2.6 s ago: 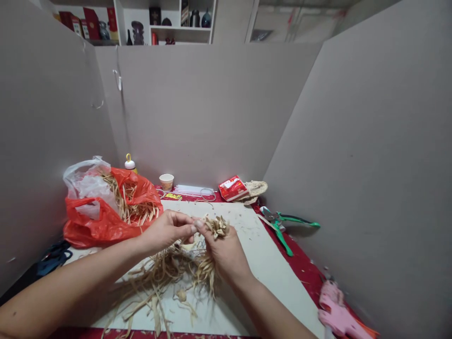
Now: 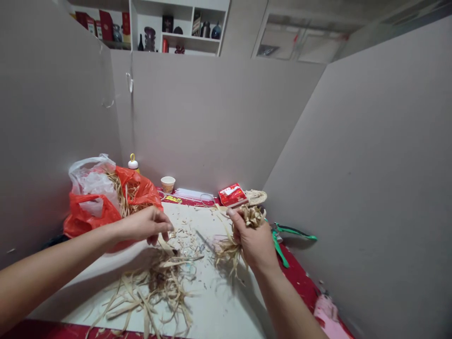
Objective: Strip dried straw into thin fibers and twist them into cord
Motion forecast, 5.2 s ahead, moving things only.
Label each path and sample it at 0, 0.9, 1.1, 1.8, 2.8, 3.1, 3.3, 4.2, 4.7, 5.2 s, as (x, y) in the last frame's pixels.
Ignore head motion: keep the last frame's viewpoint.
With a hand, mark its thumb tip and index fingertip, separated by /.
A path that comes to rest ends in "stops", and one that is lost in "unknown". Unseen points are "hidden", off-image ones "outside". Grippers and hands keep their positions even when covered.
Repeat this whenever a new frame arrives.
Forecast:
bundle of dried straw strips: hidden (233, 233) (233, 228) (226, 241) (274, 230) (246, 238) (227, 248) (240, 240) (247, 230) (262, 238)
left hand: (176, 228)/(173, 236) (210, 227)/(202, 240) (210, 236)/(202, 248) (208, 217)/(207, 232) (159, 242)/(160, 244) (173, 228)/(174, 222) (180, 222)/(180, 221) (199, 224)/(193, 229) (193, 245)/(190, 248) (187, 237)/(185, 241)

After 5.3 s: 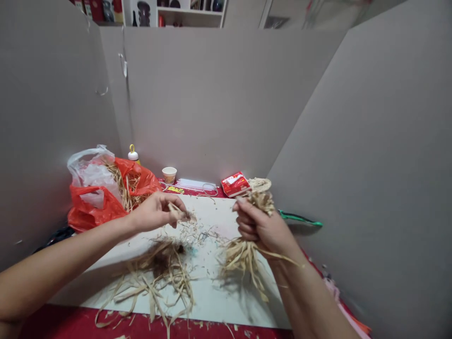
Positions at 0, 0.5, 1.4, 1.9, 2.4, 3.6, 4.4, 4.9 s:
bundle of dried straw strips: (252, 229) (221, 239) (210, 247) (229, 228) (237, 222) (290, 216) (256, 223) (234, 229)
left hand: (185, 217)/(186, 220) (190, 227)/(202, 223) (178, 185)/(180, 182) (208, 198)/(205, 200) (221, 233)/(215, 230) (176, 206)/(178, 219) (194, 217)/(188, 217) (202, 213)/(199, 215)
right hand: (237, 199)/(236, 210) (209, 211)/(213, 215) (190, 240)/(194, 239) (216, 202)/(214, 201) (226, 199)/(231, 205) (285, 185)/(299, 208) (247, 190)/(259, 207) (214, 212)/(224, 219)

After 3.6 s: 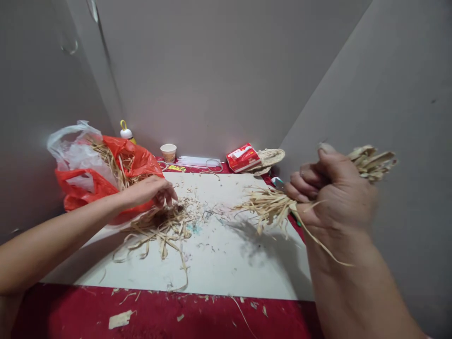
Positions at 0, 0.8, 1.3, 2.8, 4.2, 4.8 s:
bundle of dried straw strips: (318, 188) (270, 200) (242, 209) (223, 203) (237, 214) (231, 205)
left hand: (173, 186)/(177, 200) (193, 197)/(187, 198) (203, 193)/(200, 194) (208, 210)/(196, 217) (182, 159)/(182, 156) (202, 198)/(208, 188)
right hand: (315, 149)/(332, 177) (260, 160)/(274, 180) (217, 190)/(229, 197) (216, 183)/(214, 184) (222, 178)/(223, 195) (236, 172)/(228, 177)

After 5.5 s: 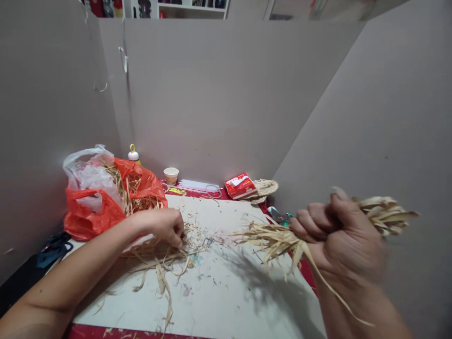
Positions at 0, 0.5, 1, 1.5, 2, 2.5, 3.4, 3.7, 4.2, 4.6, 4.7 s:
bundle of dried straw strips: (325, 232) (262, 236) (229, 245) (254, 225) (279, 225) (264, 234) (257, 226) (270, 233) (226, 244) (234, 236) (236, 234)
left hand: (178, 247)/(175, 243) (191, 219)/(185, 223) (208, 227)/(204, 230) (195, 237)/(192, 241) (179, 217)/(179, 219) (160, 234)/(156, 240) (194, 236)/(193, 236) (191, 211)/(189, 211) (199, 211)/(200, 210) (203, 227)/(208, 227) (204, 225)/(209, 219)
right hand: (322, 191)/(336, 224) (252, 200)/(262, 217) (214, 214)/(219, 222) (258, 200)/(259, 202) (273, 198)/(275, 203) (251, 204)/(244, 202) (265, 196)/(258, 199) (269, 197)/(265, 201) (225, 209)/(217, 212) (244, 205)/(234, 215) (247, 205)/(239, 221)

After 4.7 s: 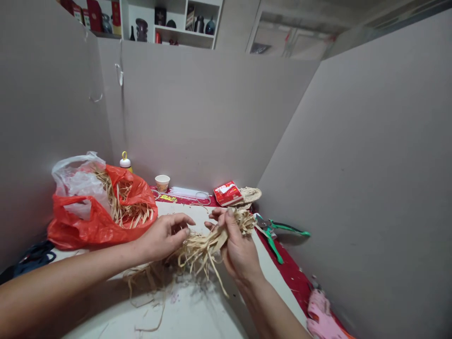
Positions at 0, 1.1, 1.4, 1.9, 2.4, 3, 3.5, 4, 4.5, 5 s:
bundle of dried straw strips: (218, 237) (279, 229) (245, 235) (203, 252) (216, 238) (276, 229) (235, 242) (215, 247) (222, 240) (229, 239)
left hand: (190, 231)/(195, 224) (138, 253)/(127, 253) (151, 227)/(148, 231) (195, 226)/(199, 228) (206, 243)/(200, 243) (177, 309)/(177, 305) (182, 267)/(186, 272) (194, 244)/(193, 247) (188, 233)/(189, 234) (152, 241)/(152, 239)
right hand: (227, 210)/(221, 226) (267, 200)/(283, 225) (231, 209)/(245, 226) (184, 236)/(192, 237) (204, 219)/(206, 224) (259, 202)/(280, 227) (216, 225)/(226, 230) (204, 251)/(205, 254) (212, 238)/(205, 240) (212, 224)/(215, 234)

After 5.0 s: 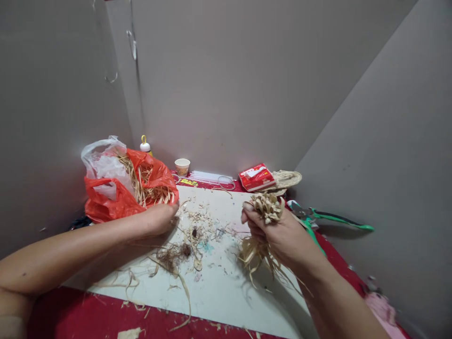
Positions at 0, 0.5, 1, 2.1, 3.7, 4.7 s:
bundle of dried straw strips: (263, 226) (246, 234) (243, 235) (258, 221) (317, 227) (232, 238)
left hand: (174, 222)/(174, 220) (187, 212)/(195, 211) (210, 234)/(217, 232) (205, 221)/(214, 218) (192, 241)/(192, 240) (204, 233)/(208, 226)
right hand: (241, 208)/(244, 219) (233, 201)/(226, 211) (232, 203)/(224, 204) (277, 188)/(272, 208) (328, 194)/(314, 223) (231, 240)/(224, 246)

